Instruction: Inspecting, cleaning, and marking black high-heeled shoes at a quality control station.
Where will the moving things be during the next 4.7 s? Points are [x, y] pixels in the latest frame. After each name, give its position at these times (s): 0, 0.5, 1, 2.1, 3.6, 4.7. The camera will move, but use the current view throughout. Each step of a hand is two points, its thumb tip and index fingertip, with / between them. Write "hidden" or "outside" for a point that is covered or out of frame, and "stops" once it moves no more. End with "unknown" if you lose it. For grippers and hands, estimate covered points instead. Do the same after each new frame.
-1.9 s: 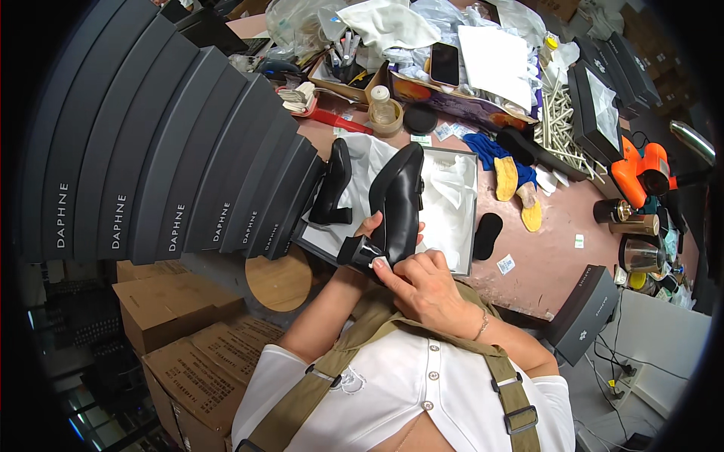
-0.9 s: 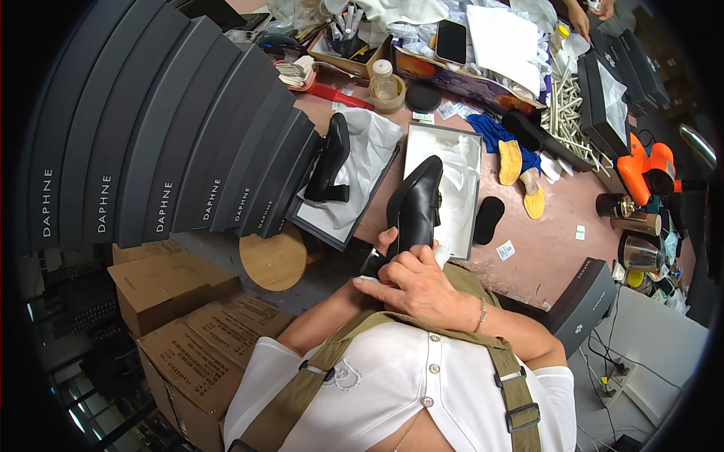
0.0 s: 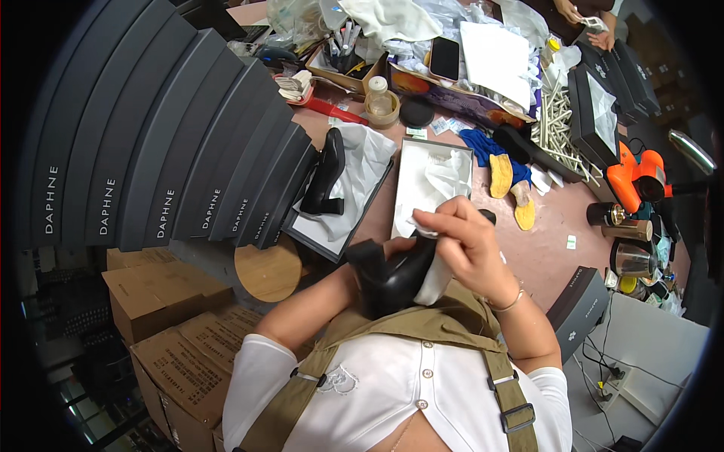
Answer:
black high-heeled shoe: [402, 273] [402, 292] [400, 302] [407, 306] [408, 307] [426, 263]
small white wiping cloth: [432, 277] [444, 302] [421, 273] [402, 258] [395, 276] [531, 197]
left hand: [411, 239]/[434, 247] [388, 253]/[404, 228] [401, 288]/[402, 239] [398, 295]/[400, 246] [393, 295]/[397, 246] [397, 255]/[391, 215]
right hand: [444, 241]/[419, 216] [452, 280]/[439, 261] [427, 289]/[417, 271] [410, 284]/[398, 263] [412, 297]/[395, 279] [475, 233]/[494, 223]

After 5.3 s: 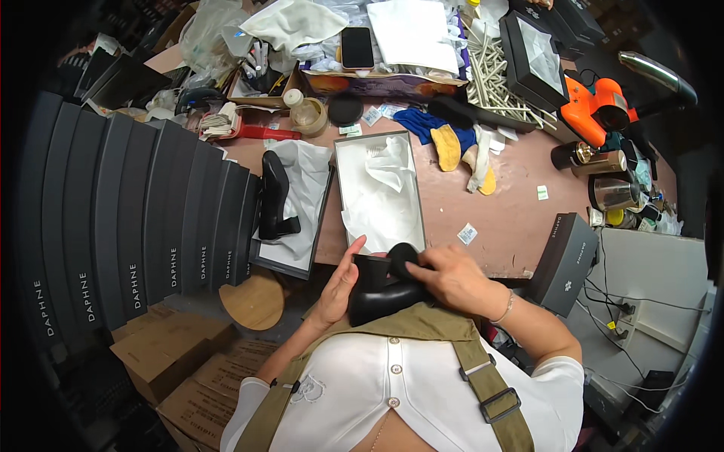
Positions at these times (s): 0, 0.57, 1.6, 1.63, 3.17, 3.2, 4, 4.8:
black high-heeled shoe: [394, 296] [377, 230] [390, 195] stops
black high-heeled shoe: [274, 195] [274, 195] [293, 208] [292, 206] [340, 229] [345, 230] [372, 235] [343, 230]
small white wiping cloth: [481, 160] [481, 160] [481, 160] [481, 160] [481, 160] [483, 158] [492, 166] [431, 243]
black oval sponge: [404, 261] [443, 194] [377, 250] [382, 251] [449, 219] stops
left hand: [350, 261]/[366, 239] [336, 247]/[335, 211] [284, 201]/[287, 192] [281, 202]/[284, 192] [344, 254]/[324, 229] [347, 257]/[330, 232] [372, 274]/[369, 258] [358, 254]/[358, 239]
right hand: [429, 282]/[409, 268] [460, 212]/[441, 182] [385, 260]/[369, 244] [391, 254]/[377, 237] [473, 183]/[475, 177] [481, 174]/[482, 171] [496, 152]/[491, 149] [384, 280]/[377, 268]

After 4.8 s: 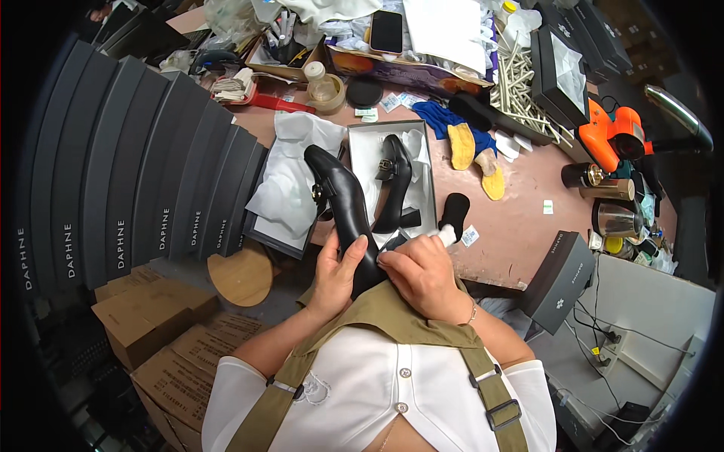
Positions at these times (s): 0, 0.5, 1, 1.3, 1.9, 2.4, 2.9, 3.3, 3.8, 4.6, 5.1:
black high-heeled shoe: [348, 212] [352, 230] [354, 228] [349, 222] [354, 227] [359, 225] [360, 222] [366, 224] [374, 225] [365, 223] [364, 229]
small white wiping cloth: [443, 237] [444, 258] [440, 253] [419, 268] [421, 260] [423, 259] [398, 286] [395, 283] [389, 279] [428, 276] [438, 260]
left hand: [361, 239]/[362, 224] [359, 248]/[368, 238] [360, 249]/[366, 239] [357, 249]/[362, 235] [362, 252]/[367, 244] [369, 257]/[371, 241] [369, 255]/[370, 240] [377, 262]/[376, 246] [382, 268]/[380, 249] [373, 258]/[375, 244] [372, 258]/[376, 247]
right hand: [384, 270]/[380, 256] [402, 293]/[385, 276] [405, 296]/[384, 280] [414, 297]/[403, 284] [403, 298]/[390, 285] [404, 301]/[392, 286] [409, 299]/[403, 287] [405, 294]/[402, 281] [401, 295]/[394, 282] [432, 276]/[431, 268] [403, 305]/[393, 288]

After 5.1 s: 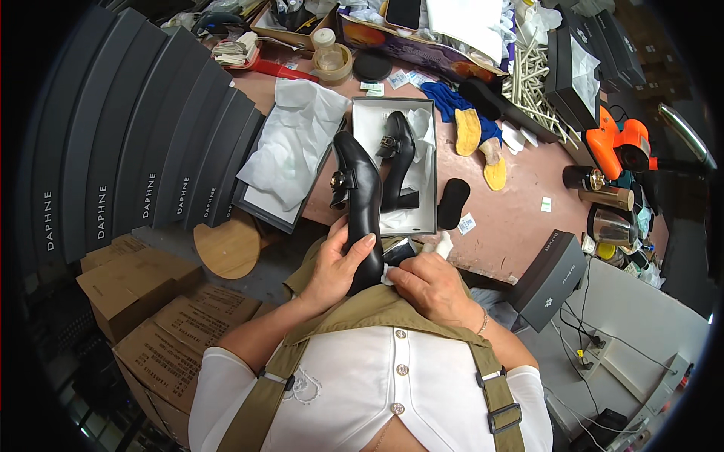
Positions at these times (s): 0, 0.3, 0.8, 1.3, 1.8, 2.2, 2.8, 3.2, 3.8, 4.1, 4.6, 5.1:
black high-heeled shoe: [363, 206] [363, 204] [363, 201] [361, 197] [371, 196] [378, 197] [363, 194] [362, 194] [369, 198] [348, 174] [348, 148] [352, 141]
small white wiping cloth: [442, 246] [441, 243] [442, 247] [403, 271] [444, 251] [440, 248] [428, 261] [437, 249] [388, 244] [467, 217] [485, 147] [485, 147]
black oval sponge: [452, 203] [452, 203] [452, 203] [452, 203] [452, 203] [452, 203] [452, 203] [452, 203] [452, 203] [452, 203] [445, 206] [395, 174]
left hand: [370, 238]/[374, 226] [371, 241]/[374, 228] [371, 242]/[374, 227] [371, 237]/[370, 220] [383, 247]/[359, 200] [385, 248]/[373, 213] [375, 237]/[376, 225] [373, 235]/[375, 227] [375, 236]/[377, 223] [360, 199]/[364, 193] [365, 165]/[364, 151] [369, 163]/[369, 151]
right hand: [399, 289]/[390, 271] [396, 287]/[387, 272] [397, 287]/[388, 270] [407, 284]/[402, 271] [400, 279]/[395, 265] [394, 272]/[395, 259] [426, 263]/[425, 255] [399, 276]/[395, 263] [393, 251]/[391, 240] [463, 160]/[463, 149] [447, 205]/[458, 189] [415, 202]/[401, 179]

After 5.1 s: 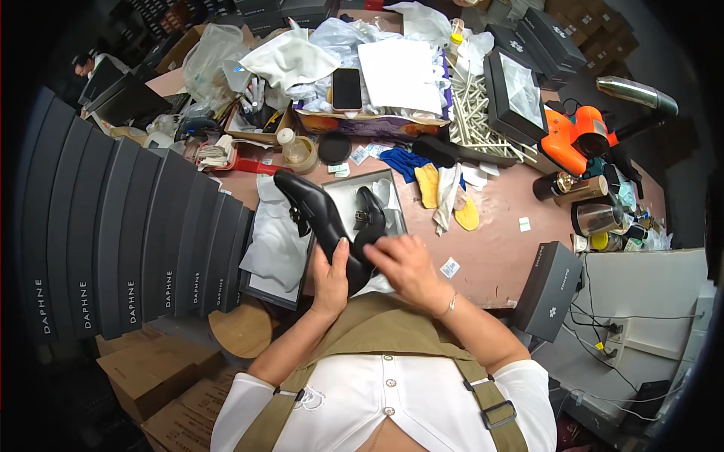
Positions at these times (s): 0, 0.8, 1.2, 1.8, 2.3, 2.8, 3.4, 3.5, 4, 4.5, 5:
black high-heeled shoe: [325, 226] [298, 227] [285, 228] [306, 231] [313, 244] [291, 225] [283, 233] [285, 230] [285, 230] [287, 236] [281, 242]
small white wiping cloth: [447, 195] [447, 195] [447, 195] [447, 195] [447, 195] [417, 188] [336, 159] [327, 156] [302, 164] [367, 163] [296, 139]
black oval sponge: [366, 245] [384, 230] [354, 285] [434, 261] stops
clear plastic bottle: [293, 147] [293, 147] [293, 147] [293, 147] [293, 147] [293, 147] [293, 147] [293, 147] [288, 150] [338, 133] [284, 151]
left hand: [342, 242]/[341, 231] [314, 241]/[315, 235] [298, 233]/[304, 231] [322, 240]/[318, 229] [331, 257]/[326, 247] [306, 232]/[307, 225] [298, 237]/[299, 235] [300, 235]/[301, 233] [300, 236]/[301, 232] [299, 242]/[302, 239] [295, 252]/[296, 246]
right hand: [386, 266]/[370, 249] [396, 248]/[384, 226] [369, 294]/[354, 281] [448, 237]/[451, 237] [448, 173]/[452, 174] [410, 175]/[410, 178] [305, 137]/[310, 132] [300, 135]/[301, 129] [298, 158]/[290, 137] [379, 122]/[389, 119] [290, 148]/[289, 141]

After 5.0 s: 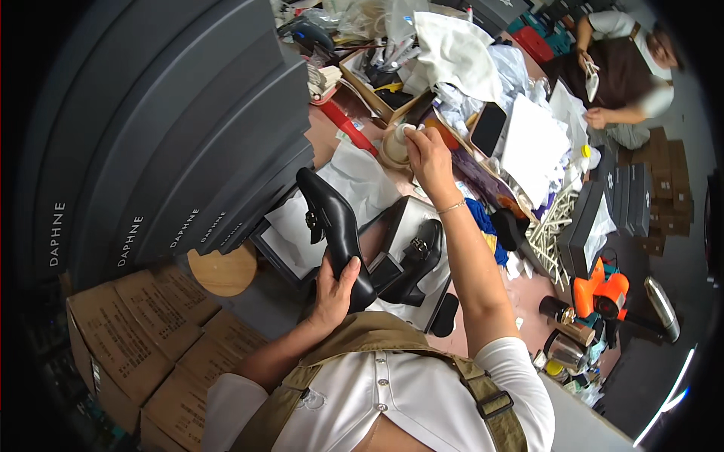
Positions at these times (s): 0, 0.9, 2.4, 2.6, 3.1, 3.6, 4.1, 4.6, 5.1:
black high-heeled shoe: [340, 235] [365, 264] [374, 290] [377, 292] [376, 292] [378, 281] [369, 277] [374, 282] [381, 286]
small white wiping cloth: [412, 133] [404, 290] [404, 329] [400, 327] [437, 338] [440, 320] [387, 322] [446, 300] [356, 336]
left hand: [354, 259]/[351, 246] [374, 299]/[372, 277] [380, 306]/[384, 297] [381, 305]/[385, 298] [381, 304]/[384, 301] [381, 304]/[383, 298] [373, 297]/[377, 293] [346, 267]/[395, 268] [367, 299]/[391, 302]
right hand: [405, 143]/[407, 134] [405, 319]/[409, 297] [399, 358]/[397, 343] [396, 354]/[392, 337] [398, 351]/[393, 331] [454, 329]/[455, 311] [401, 345]/[395, 326] [458, 318]/[455, 301] [383, 365]/[375, 355]

